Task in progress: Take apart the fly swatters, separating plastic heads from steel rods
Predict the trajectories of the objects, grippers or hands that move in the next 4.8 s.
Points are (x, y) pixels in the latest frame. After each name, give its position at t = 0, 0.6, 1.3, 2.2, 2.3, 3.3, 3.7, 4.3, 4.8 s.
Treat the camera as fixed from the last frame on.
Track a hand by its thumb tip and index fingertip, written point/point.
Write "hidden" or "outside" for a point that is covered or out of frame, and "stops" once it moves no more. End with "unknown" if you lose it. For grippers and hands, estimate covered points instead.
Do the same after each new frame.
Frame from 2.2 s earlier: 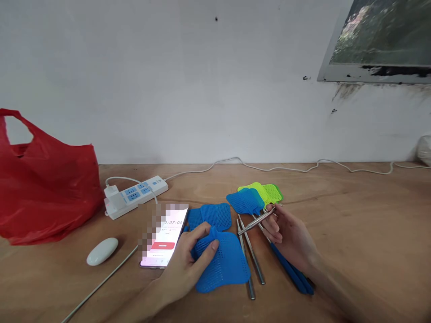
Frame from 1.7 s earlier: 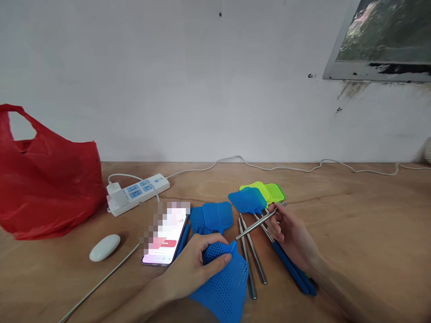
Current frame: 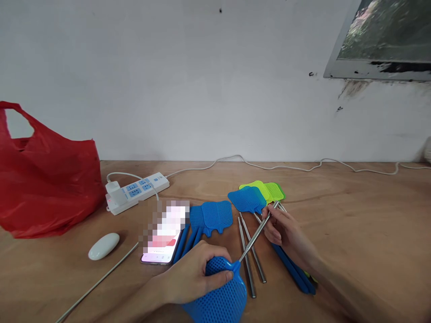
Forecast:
steel telescopic rod: (259, 232) (258, 232) (258, 231) (255, 231) (255, 231) (263, 228) (280, 210) (263, 213) (266, 220)
blue plastic swatter head: (218, 293) (218, 292) (218, 291) (212, 289) (212, 289) (227, 284) (238, 208) (229, 175) (260, 165)
blue handle grip: (198, 236) (198, 236) (198, 236) (198, 236) (198, 236) (198, 236) (199, 236) (201, 236) (216, 257)
left hand: (235, 276)/(231, 278) (234, 275)/(231, 277) (233, 273)/(232, 272) (231, 269)/(224, 273) (232, 269)/(224, 273) (241, 263)/(224, 279) (208, 224)/(205, 238) (202, 234)/(195, 243) (222, 254)/(216, 266)
right hand: (269, 204)/(263, 218) (268, 205)/(263, 218) (268, 205)/(262, 218) (262, 214)/(254, 223) (262, 215)/(253, 225) (268, 206)/(264, 220) (285, 204)/(285, 209) (266, 213)/(259, 205) (262, 211)/(258, 219)

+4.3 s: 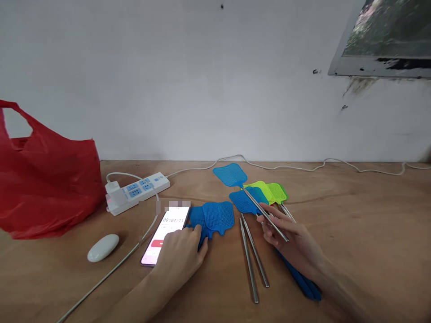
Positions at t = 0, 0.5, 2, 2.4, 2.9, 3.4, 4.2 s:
steel telescopic rod: (266, 214) (269, 223) (260, 233) (257, 235) (256, 227) (260, 231) (263, 224)
blue plastic swatter head: (230, 175) (262, 166) (310, 200) (301, 211) (298, 199) (300, 193) (241, 196)
blue handle grip: (201, 238) (217, 260) (219, 260) (220, 259) (225, 249) (228, 259) (295, 275)
left hand: (202, 236)/(196, 245) (223, 258)/(217, 269) (230, 260)/(223, 262) (230, 257)/(220, 264) (225, 253)/(223, 260) (232, 261)/(224, 274) (228, 264)/(224, 274)
right hand: (269, 215)/(261, 207) (265, 213)/(261, 221) (261, 221)/(251, 232) (250, 233)/(249, 239) (268, 214)/(263, 222) (260, 224)/(253, 231) (258, 224)/(256, 218)

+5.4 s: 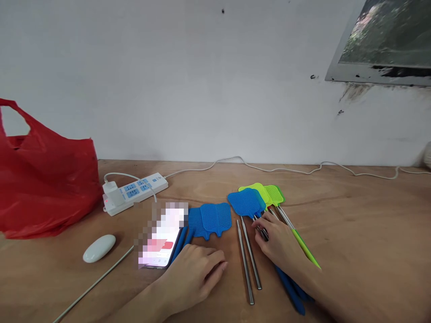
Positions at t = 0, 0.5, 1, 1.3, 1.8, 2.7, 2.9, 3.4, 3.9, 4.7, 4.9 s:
blue plastic swatter head: (246, 203) (237, 206) stops
steel telescopic rod: (251, 254) (254, 258) (262, 256) (261, 245) (275, 247) (278, 251) (278, 251) (278, 250) (277, 251) (275, 246) (247, 236)
left hand: (224, 265)/(218, 275) (216, 247)/(218, 253) (217, 253)/(223, 238) (217, 251)/(225, 245) (217, 251)/(225, 247) (219, 254)/(226, 256) (219, 254)/(226, 256) (219, 254)/(226, 256) (217, 257)/(228, 241) (221, 251)/(229, 251) (220, 241)/(226, 252)
right hand: (260, 229)/(254, 230) (249, 241)/(255, 244) (256, 244)/(262, 247) (257, 228)/(258, 235) (258, 216)/(253, 234) (252, 221)/(244, 224) (253, 221)/(244, 224) (254, 220)/(244, 227) (254, 220)/(244, 229) (271, 210)/(268, 221) (265, 216)/(257, 222)

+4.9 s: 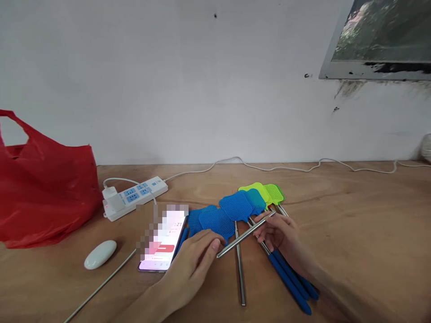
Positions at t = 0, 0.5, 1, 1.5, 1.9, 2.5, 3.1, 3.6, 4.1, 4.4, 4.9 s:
steel telescopic rod: (246, 235) (241, 238) (238, 254) (236, 265) (236, 273) (234, 275) (228, 285) (227, 278) (221, 271) (223, 273) (224, 270)
left hand: (220, 242)/(227, 252) (222, 252)/(218, 261) (228, 262)/(223, 271) (224, 272)/(212, 288) (224, 277)/(212, 290) (222, 286)/(216, 298) (218, 286)/(213, 304) (215, 282)/(207, 300) (199, 281)/(193, 293) (201, 281)/(194, 296) (203, 280)/(197, 295)
right hand: (264, 215)/(257, 221) (251, 226)/(256, 241) (246, 239)/(264, 265) (250, 264)/(274, 278) (256, 274)/(268, 289) (264, 276)/(276, 295) (270, 278)/(284, 301) (280, 264)/(287, 283) (293, 248)/(302, 273) (294, 248)/(296, 259) (283, 243)/(288, 253)

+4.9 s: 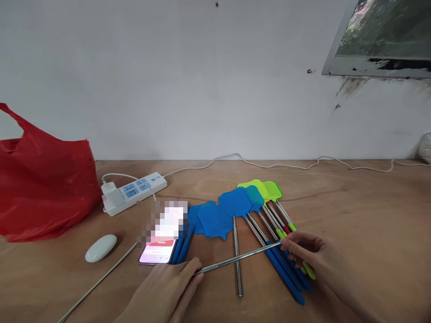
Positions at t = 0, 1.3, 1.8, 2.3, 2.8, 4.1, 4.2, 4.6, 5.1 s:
steel telescopic rod: (222, 264) (225, 255) (231, 261) (235, 272) (233, 275) (256, 240) (256, 243) (254, 237) (251, 224)
blue handle grip: (186, 244) (186, 244) (186, 244) (186, 244) (186, 244) (195, 227) (193, 228) (199, 241) (218, 249)
left hand: (201, 274)/(196, 288) (206, 262)/(201, 277) (218, 264)/(210, 279) (218, 272)/(208, 289) (222, 277)/(214, 291) (197, 226)/(188, 234) (193, 230)/(185, 234) (203, 238)/(199, 246) (219, 250)/(221, 255)
right hand: (280, 239)/(284, 248) (271, 251)/(257, 251) (274, 250)/(266, 252) (269, 277)/(274, 276) (250, 274)/(262, 275) (270, 201)/(269, 211) (268, 202)/(267, 212) (270, 201)/(264, 211) (273, 201)/(268, 209)

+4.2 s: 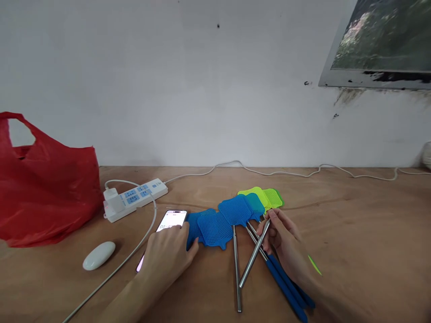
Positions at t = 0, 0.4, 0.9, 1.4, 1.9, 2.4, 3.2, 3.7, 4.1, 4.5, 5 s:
steel telescopic rod: (255, 253) (254, 246) (250, 232) (243, 237) (264, 218) (248, 231) (245, 250) (244, 256) (244, 262) (244, 260) (256, 231)
blue handle grip: (192, 236) (197, 250) (216, 258) (216, 261) (278, 269) (285, 281) (293, 292) (297, 295) (296, 298) (295, 296) (284, 285)
blue plastic swatter head: (215, 229) (215, 229) (215, 229) (215, 229) (214, 228) (212, 230) (200, 229) (198, 233) (196, 237) (197, 235) (233, 187)
left hand: (192, 237)/(183, 242) (202, 246)/(198, 255) (218, 260)/(219, 265) (223, 259)/(222, 266) (210, 251)/(222, 239) (202, 246)/(216, 238) (199, 234)/(215, 230) (201, 237)/(216, 235) (204, 244)/(221, 242) (210, 243)/(223, 239) (197, 232)/(193, 239)
right hand: (267, 210)/(267, 221) (270, 209)/(264, 219) (272, 209)/(268, 217) (254, 224)/(246, 231) (260, 213)/(260, 230) (246, 227)/(242, 242) (242, 248)/(242, 272) (240, 252)/(239, 278) (237, 257)/(236, 282) (236, 252)/(237, 277) (252, 222)/(246, 236)

